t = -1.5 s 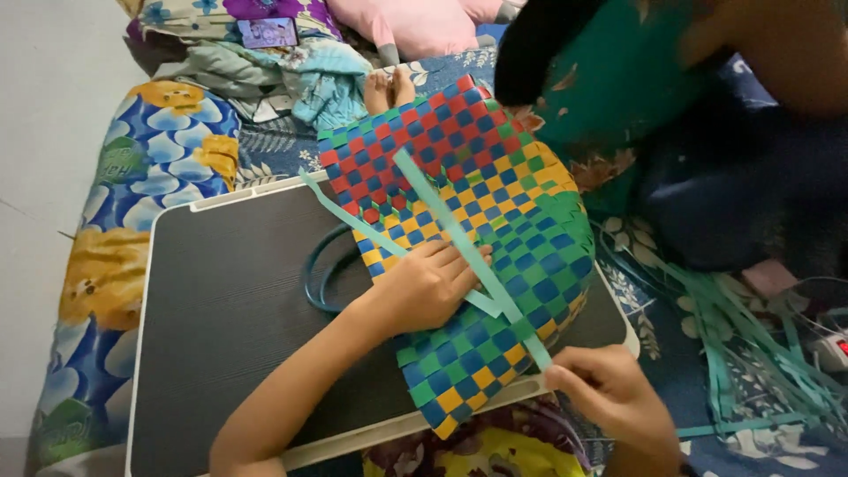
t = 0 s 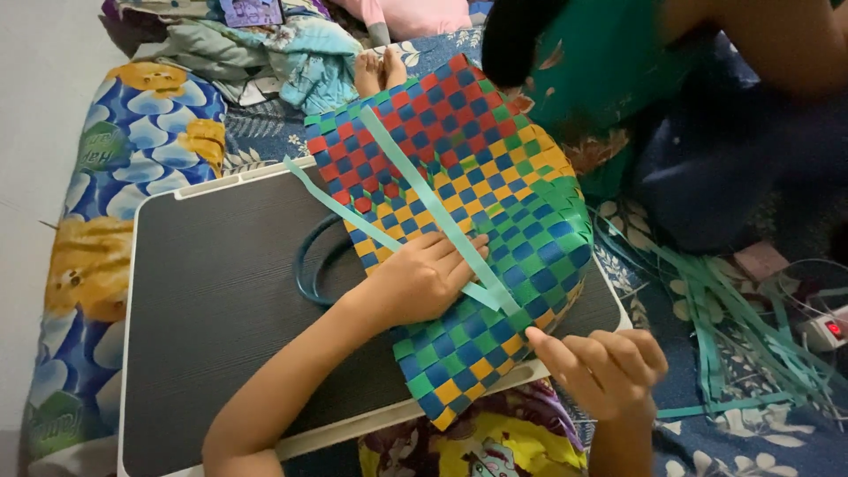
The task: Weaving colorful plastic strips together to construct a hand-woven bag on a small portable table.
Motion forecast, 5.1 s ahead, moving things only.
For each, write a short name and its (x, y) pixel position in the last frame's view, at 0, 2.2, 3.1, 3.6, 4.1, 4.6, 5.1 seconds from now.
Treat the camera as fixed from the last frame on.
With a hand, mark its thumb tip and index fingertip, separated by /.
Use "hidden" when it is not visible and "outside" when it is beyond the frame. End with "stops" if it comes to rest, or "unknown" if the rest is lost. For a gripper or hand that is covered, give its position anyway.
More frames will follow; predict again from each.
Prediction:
mint plastic strip: (388, 241) (587, 411) (609, 430) (558, 420) (545, 414) (552, 406) (530, 397)
left hand: (479, 279)/(487, 252) (528, 373)/(506, 366) (469, 348)/(467, 271) (483, 362)/(477, 264) (473, 353)/(477, 262) stops
right hand: (534, 334)/(533, 332) (632, 416)/(632, 389) (553, 387)/(542, 366) (508, 357)/(510, 352) (520, 371)/(536, 367) (523, 370)/(518, 360) (528, 355)/(505, 356)

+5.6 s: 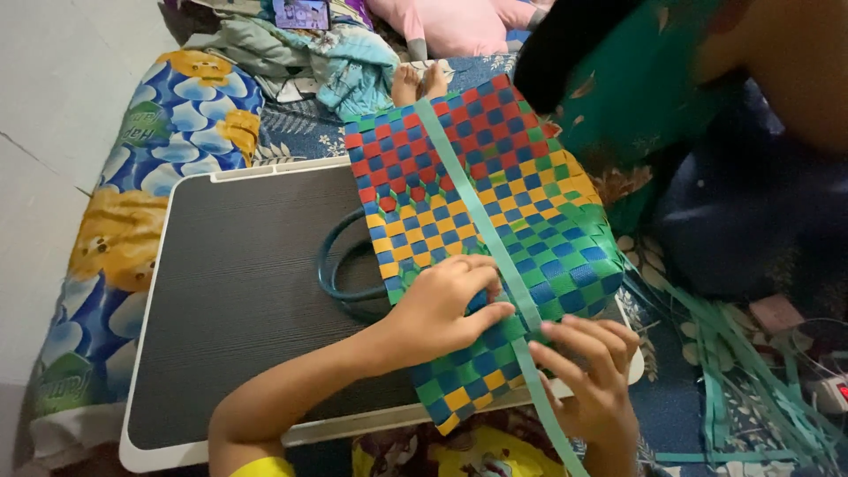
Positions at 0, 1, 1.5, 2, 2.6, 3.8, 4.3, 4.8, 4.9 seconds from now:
wide mint plastic strip: (478, 215) (478, 215) (478, 215) (478, 215) (478, 215) (457, 220) (467, 224) (476, 227) (476, 228)
mint plastic strip: (537, 391) (458, 268) (418, 230) (430, 225) (450, 224) (457, 186) (460, 195) (458, 190) (460, 202)
left hand: (510, 309)/(492, 304) (329, 127)/(319, 147) (281, 126)/(280, 140) (417, 185)/(417, 167) (469, 292)/(484, 263) (489, 303)/(486, 280) (478, 270)/(498, 243) (484, 273)/(510, 230) (469, 234)/(484, 192)
right hand: (534, 364)/(529, 339) (538, 367)/(523, 329) (539, 351)/(526, 330) (521, 353)/(526, 330) (548, 350)/(526, 334) (511, 344)/(529, 330) (514, 326)/(533, 327) (575, 349)/(565, 336) (661, 340)/(648, 337)

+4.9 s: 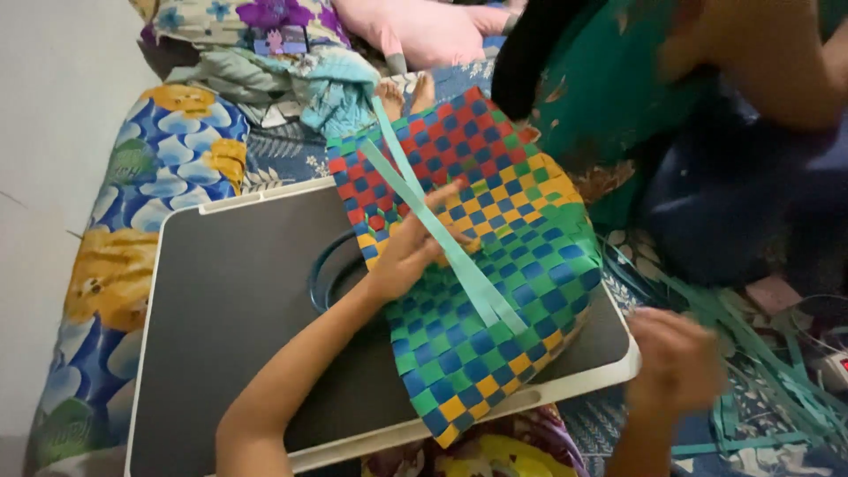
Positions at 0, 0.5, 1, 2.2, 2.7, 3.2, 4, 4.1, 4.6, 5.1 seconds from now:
narrow mint plastic strip: hidden hidden (707, 349) (615, 400) (528, 386) (504, 353) (513, 411) (514, 423) (576, 439) (602, 463)
left hand: (448, 240)/(460, 197) (404, 204)/(392, 182) (401, 204)/(392, 187) (430, 266)/(388, 241) (509, 444)/(539, 424) (494, 341)/(538, 354) (532, 449)/(469, 462) (530, 452)/(481, 468) (548, 424)/(484, 414) (487, 408)/(476, 333)
right hand: (648, 330)/(636, 328) (648, 332)/(678, 338) (700, 362)/(722, 373) (770, 391)/(759, 398) (646, 363)/(650, 371) (505, 467)/(488, 456) (523, 409)/(513, 378) (508, 422)/(497, 387) (535, 423)/(519, 382) (552, 409)/(547, 380)

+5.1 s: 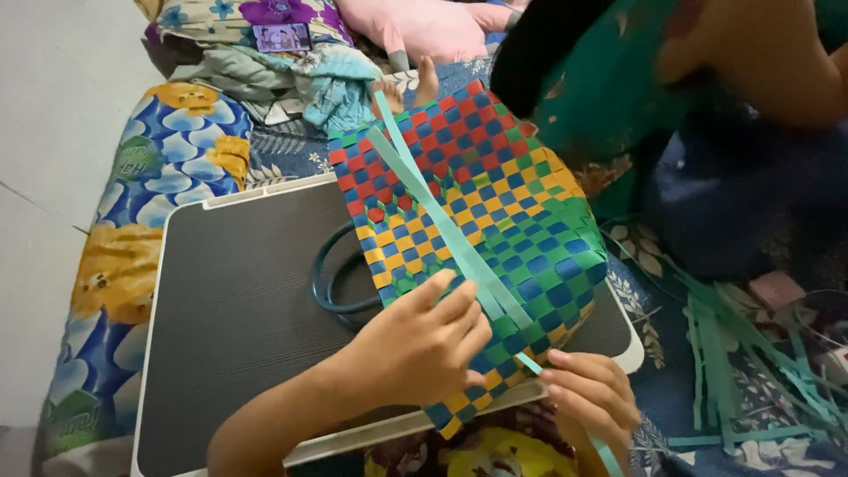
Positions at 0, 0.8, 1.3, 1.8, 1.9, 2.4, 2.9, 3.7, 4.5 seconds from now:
narrow mint plastic strip: (599, 448) (574, 453) (572, 454) (553, 453) (553, 455) (549, 438) (538, 419) (546, 401) (377, 245)
left hand: (486, 395)/(475, 322) (437, 433)/(471, 326) (447, 399)/(476, 307) (444, 412)/(475, 306) (443, 411)/(475, 307) (446, 419)/(477, 308) (454, 429)/(479, 313) (481, 321)/(460, 324) (222, 129)/(232, 137)
right hand: (550, 396)/(545, 367) (519, 406)/(509, 389) (530, 413)/(512, 390) (510, 404)/(500, 378) (511, 403)/(500, 381) (508, 377)/(501, 362) (509, 372)/(499, 358) (510, 386)/(516, 359) (536, 367)/(511, 348)

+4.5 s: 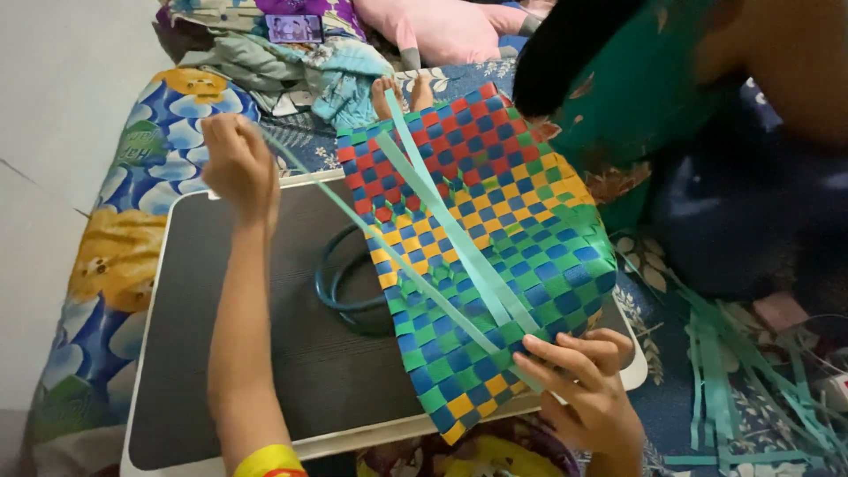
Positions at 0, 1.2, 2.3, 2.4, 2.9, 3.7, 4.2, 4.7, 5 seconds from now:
narrow mint plastic strip: (384, 245) (444, 237) (437, 230) stops
turquoise plastic strip: hidden hidden hidden hidden hidden (740, 337) (590, 281) (440, 292) (467, 324)
left hand: (236, 121)/(246, 129) (419, 192)/(405, 153) (408, 187)/(391, 145) (409, 188)/(392, 144) (442, 245)/(456, 229) (466, 280)/(491, 273) (510, 363)/(536, 348) (479, 326)/(501, 309) (447, 300)/(470, 287)
right hand: (543, 380)/(519, 359) (513, 373)/(526, 368) (496, 367)/(520, 308) (495, 367)/(519, 309) (765, 294)/(781, 271) (748, 354)/(752, 358) (648, 387)/(656, 365) (585, 411)/(577, 382) (690, 429)/(658, 464)

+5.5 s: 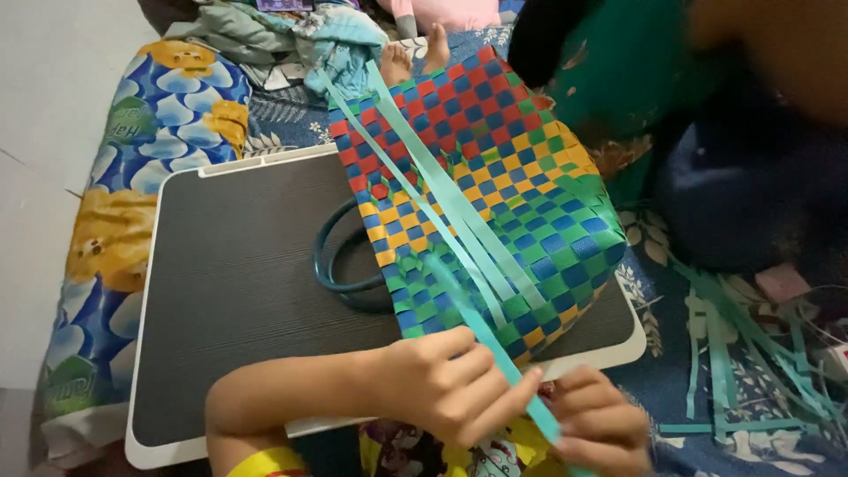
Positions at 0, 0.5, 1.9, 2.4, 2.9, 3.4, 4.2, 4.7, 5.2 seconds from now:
turquoise plastic strip: (517, 382) (541, 400) (573, 400) (575, 409) (577, 399) (567, 379) (545, 348) (545, 340) (515, 180)
left hand: (530, 390)/(530, 372) (533, 386)/(534, 369) (345, 154)/(345, 200) (392, 180)/(384, 177) (437, 222)/(466, 193) (441, 226)/(470, 195) (445, 230)/(471, 197) (445, 231)/(470, 198) (457, 230)/(479, 194)
right hand: (561, 456)/(558, 443) (537, 428)/(554, 431) (554, 363)/(557, 364) (532, 356)/(544, 350) (524, 324)/(525, 319) (542, 339)/(548, 340) (540, 327)/(529, 321) (500, 272)/(514, 244) outside

